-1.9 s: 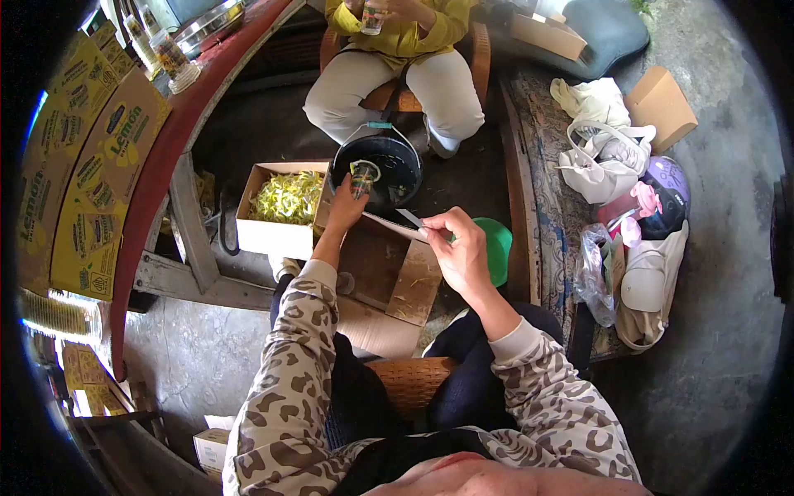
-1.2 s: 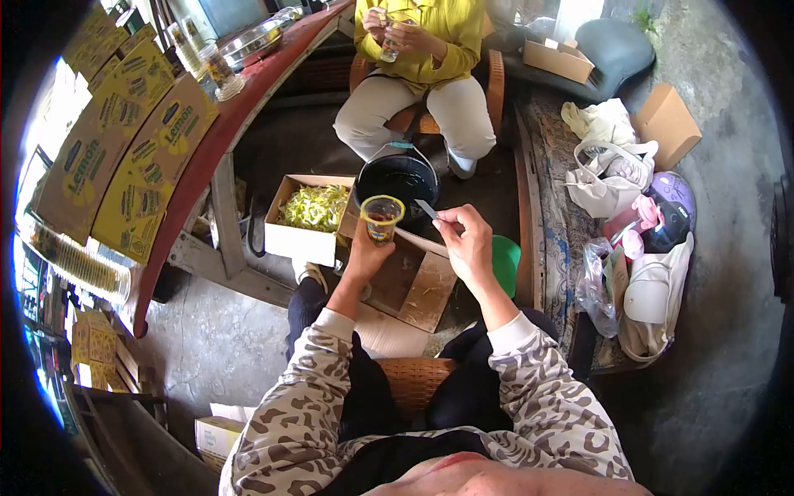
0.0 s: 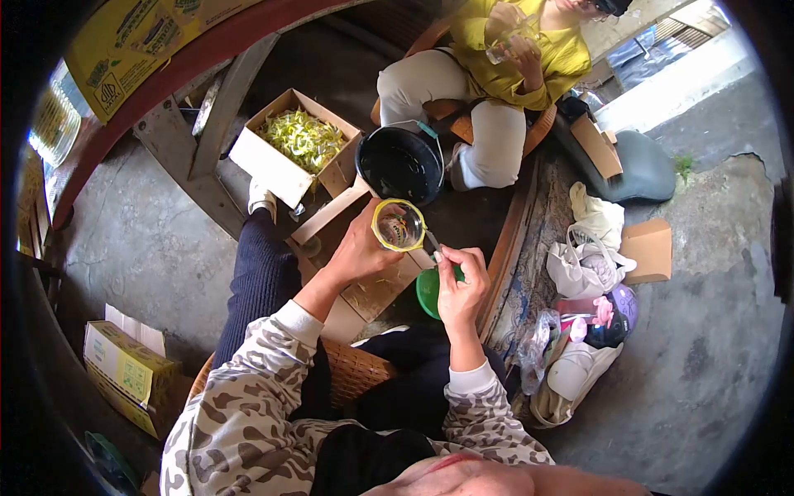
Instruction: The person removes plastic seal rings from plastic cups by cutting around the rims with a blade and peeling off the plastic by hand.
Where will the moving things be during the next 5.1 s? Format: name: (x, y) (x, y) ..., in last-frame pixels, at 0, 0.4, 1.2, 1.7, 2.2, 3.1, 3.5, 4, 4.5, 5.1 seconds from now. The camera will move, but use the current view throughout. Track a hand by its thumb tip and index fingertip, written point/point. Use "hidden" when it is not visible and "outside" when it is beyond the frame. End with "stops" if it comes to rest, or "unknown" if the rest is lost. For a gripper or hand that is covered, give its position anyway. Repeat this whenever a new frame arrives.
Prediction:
clear plastic cup with yellow rim: (397, 226) (403, 229) (401, 228) (399, 227) (414, 255) (400, 247) (376, 223) (371, 217) (381, 227) (368, 246)
small metal blade: (432, 241) (435, 242) (414, 246) (417, 249) (428, 252) (439, 242) (444, 238) (461, 251) (463, 252) (452, 260)
left hand: (401, 248)/(398, 207) (412, 252)/(401, 210) (393, 244)/(396, 206) (396, 249)/(393, 213) (412, 276)/(412, 241) (405, 274)/(398, 234) (391, 244)/(380, 209) (386, 241)/(373, 202) (391, 254)/(384, 213) (381, 275)/(376, 225)
right hand: (439, 256)/(444, 251) (440, 257)/(445, 252) (431, 258)/(426, 255) (431, 255)/(427, 252) (438, 257)/(439, 259) (449, 257)/(454, 256) (456, 258)/(460, 258) (467, 265)/(474, 266) (468, 270)/(476, 269) (462, 276)/(468, 275)

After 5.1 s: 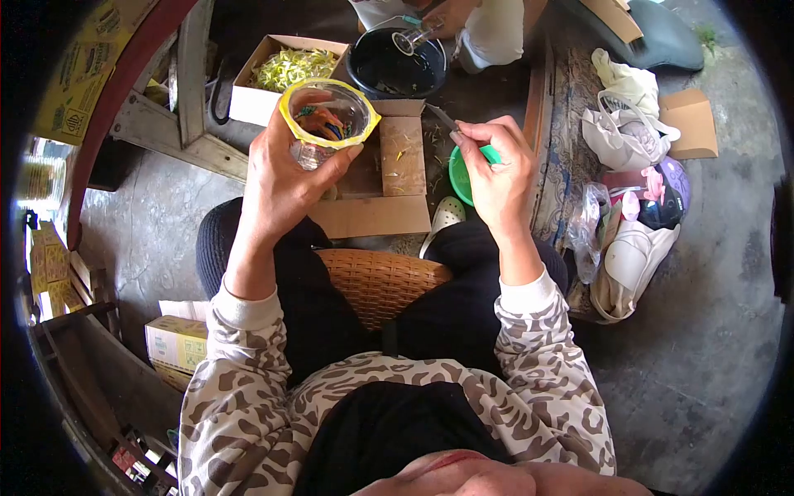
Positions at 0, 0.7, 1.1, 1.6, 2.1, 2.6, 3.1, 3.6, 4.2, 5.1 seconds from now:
clear plastic cup with yellow rim: (326, 122) (350, 110) (345, 120) (289, 99) (285, 105) (293, 103) (338, 119) (369, 131) (371, 127) (391, 147)
small metal blade: (443, 118) (451, 111) (470, 119) (477, 123) (485, 124) (478, 121) (461, 120) (436, 132) (426, 131) (423, 135)
left hand: (352, 149)/(329, 97) (370, 135)/(354, 95) (367, 144)/(348, 98) (323, 114)/(292, 80) (322, 121)/(289, 85) (326, 117)/(295, 86) (358, 138)/(341, 98) (383, 151)/(374, 115) (400, 152)/(377, 111) (398, 151)/(389, 145)
right hand: (461, 135)/(466, 131) (468, 131)/(473, 127) (484, 139)/(488, 129) (487, 141)/(494, 132) (494, 144)/(499, 131) (488, 138)/(492, 126) (473, 135)/(478, 128) (449, 144)/(454, 137) (439, 150)/(442, 144) (437, 149)/(441, 144)

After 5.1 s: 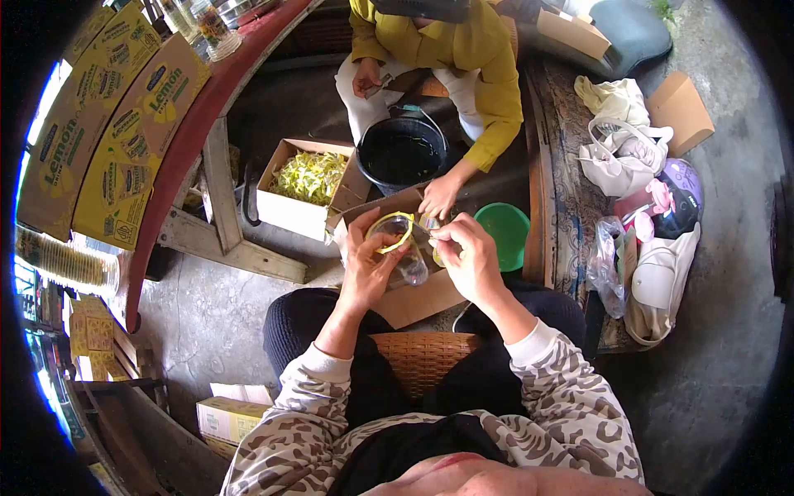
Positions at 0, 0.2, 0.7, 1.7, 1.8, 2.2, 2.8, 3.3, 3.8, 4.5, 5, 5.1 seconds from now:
clear plastic cup with yellow rim: (399, 244) (402, 248) (405, 246) (399, 258) (399, 259) (411, 264) (401, 249) (410, 256) (407, 254) (407, 249) (371, 229) (366, 230)
small metal blade: (423, 231) (423, 230) (418, 231) (408, 245) (409, 246) (410, 242) (412, 235) (418, 229) (414, 234) (420, 222) (409, 229) (407, 229)
left hand: (406, 247)/(398, 243) (398, 245)/(391, 239) (401, 248)/(397, 238) (401, 256)/(398, 247) (400, 257)/(397, 249) (413, 265)/(414, 254) (395, 244)/(390, 234) (408, 255)/(409, 243) (398, 246)/(400, 239) (382, 231)/(392, 231) (352, 220)/(365, 210) (353, 222)/(365, 212)
right hand: (438, 240)/(439, 235) (438, 241)/(439, 236) (434, 242)/(435, 236) (418, 261)/(417, 249) (419, 261)/(419, 251) (431, 251)/(429, 248) (426, 242)/(427, 238) (426, 240)/(427, 232) (427, 247)/(426, 241) (433, 233)/(433, 226) (429, 238)/(428, 237) (428, 242)/(424, 237)

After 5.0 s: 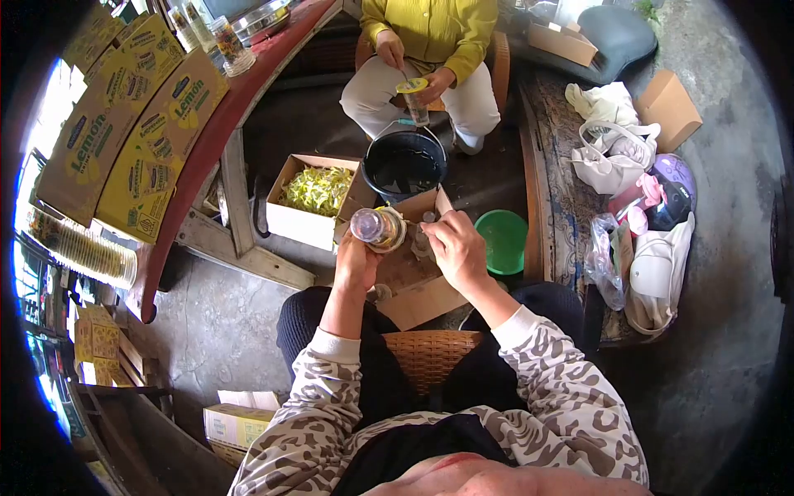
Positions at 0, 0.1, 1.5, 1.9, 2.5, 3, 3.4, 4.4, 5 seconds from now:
clear plastic cup with yellow rim: (378, 228) (374, 229) (368, 235) (367, 234) (401, 253) (414, 238) (406, 229) (414, 241) (417, 236)
small metal blade: (413, 224) (411, 224) (413, 228) (406, 230) (432, 205) (430, 206) (424, 211) (429, 210) (460, 194)
left hand: (361, 219)/(372, 211) (362, 221)/(373, 213) (363, 221)/(371, 222) (374, 229)/(378, 229) (375, 219)/(388, 222) (411, 248)/(411, 238) (406, 252)/(413, 239) (408, 252)/(414, 239) (413, 253)/(417, 241)
right hand: (431, 233)/(430, 230) (430, 235)/(426, 230) (426, 236)/(429, 235) (419, 240)/(422, 238) (434, 224)/(439, 211) (440, 226)/(440, 215) (433, 225)/(430, 222) (437, 226)/(441, 223) (466, 207)/(470, 207)

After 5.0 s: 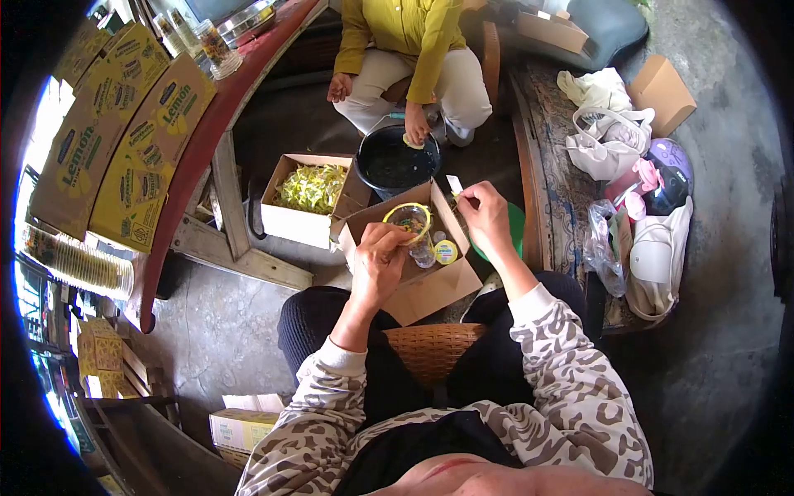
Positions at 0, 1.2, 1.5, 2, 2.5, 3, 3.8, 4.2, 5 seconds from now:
clear plastic cup with yellow rim: (412, 231) (393, 239) (378, 238) (369, 238) (366, 239) (383, 245) (399, 229) stops
small metal blade: (454, 186) (422, 205) (413, 211) (403, 221) (401, 223) (406, 215) (410, 215) (408, 221) (410, 208)
left hand: (409, 248)/(413, 236) (362, 214)/(379, 223) (357, 220)/(370, 223) (352, 221)/(363, 217) (355, 222)/(363, 219) (364, 227)/(376, 223) (393, 233)/(386, 224) (400, 235)/(394, 227) (394, 230)/(391, 226)
right hand: (461, 198)/(464, 199) (436, 221)/(435, 216) (434, 220)/(432, 212) (426, 229)/(420, 222) (424, 232)/(418, 224) (423, 227)/(420, 219) (428, 225)/(426, 217) (422, 237)/(419, 224) (417, 225)/(417, 220)

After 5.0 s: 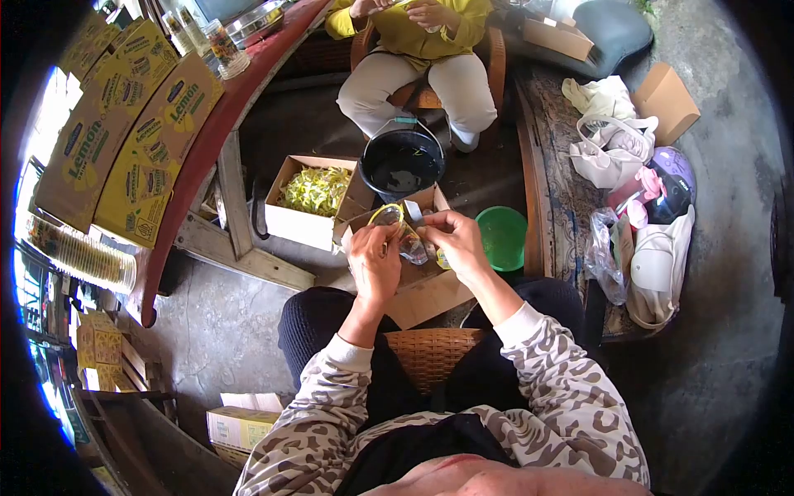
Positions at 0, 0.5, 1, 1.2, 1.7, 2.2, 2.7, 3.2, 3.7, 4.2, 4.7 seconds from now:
left hand: (397, 234)/(394, 229) (402, 238)/(399, 231) (412, 247)/(413, 242) (407, 242)/(407, 237) (409, 243)/(411, 237) (395, 239)/(393, 223) (398, 233)/(393, 228) (416, 250)/(415, 241) (401, 238)/(398, 228) (406, 246)/(405, 237) (407, 247)/(408, 237)

